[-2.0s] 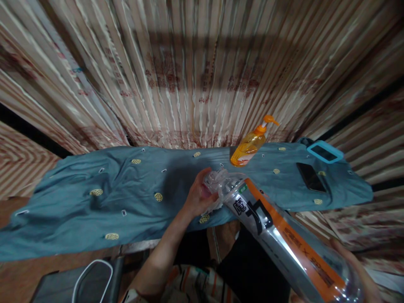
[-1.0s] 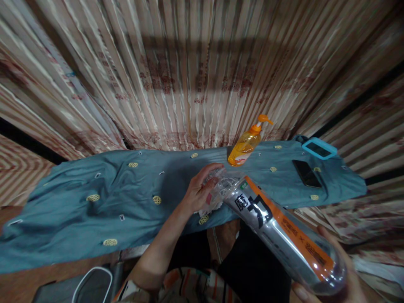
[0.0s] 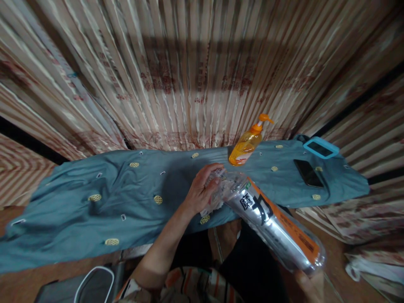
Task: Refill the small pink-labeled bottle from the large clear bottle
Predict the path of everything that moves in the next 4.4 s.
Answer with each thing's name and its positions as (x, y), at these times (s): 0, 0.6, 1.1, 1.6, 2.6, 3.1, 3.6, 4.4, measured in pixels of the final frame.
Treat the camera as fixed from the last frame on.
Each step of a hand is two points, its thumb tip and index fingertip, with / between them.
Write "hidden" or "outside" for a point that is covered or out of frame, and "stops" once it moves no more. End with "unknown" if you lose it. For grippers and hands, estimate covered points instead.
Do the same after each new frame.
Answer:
large clear bottle with orange and silver label: (275, 223) (276, 214) (284, 215) (285, 215) (285, 214) (287, 217) (288, 220) (290, 222)
left hand: (221, 177)/(224, 168) (225, 200)/(209, 170) (223, 199)/(209, 175) (225, 197)/(205, 169) (224, 182)/(219, 171) stops
right hand: (297, 260)/(294, 229) (299, 242)/(293, 220) (308, 242)/(303, 217) (308, 243)/(306, 219) (308, 248)/(308, 223) (307, 248)/(309, 231) (308, 249)/(310, 228) (309, 253)/(312, 243)

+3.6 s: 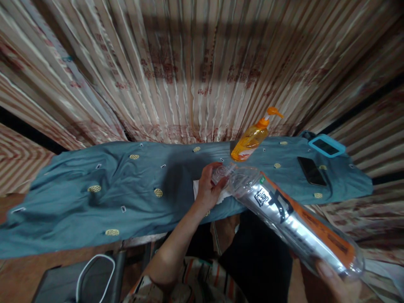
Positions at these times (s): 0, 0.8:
right hand: (313, 249)/(314, 228) (313, 253)/(315, 242)

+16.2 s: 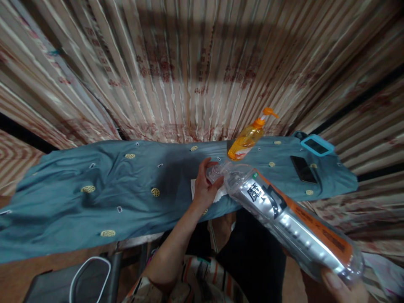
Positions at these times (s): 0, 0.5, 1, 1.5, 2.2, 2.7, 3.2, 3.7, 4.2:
right hand: (321, 254)/(313, 225) (322, 254)/(311, 227) (324, 256)/(315, 226) (322, 255)/(315, 226) (327, 252)/(315, 224) (323, 251)/(318, 225) (323, 256)/(319, 231) (328, 252)/(317, 221) (327, 256)/(316, 224)

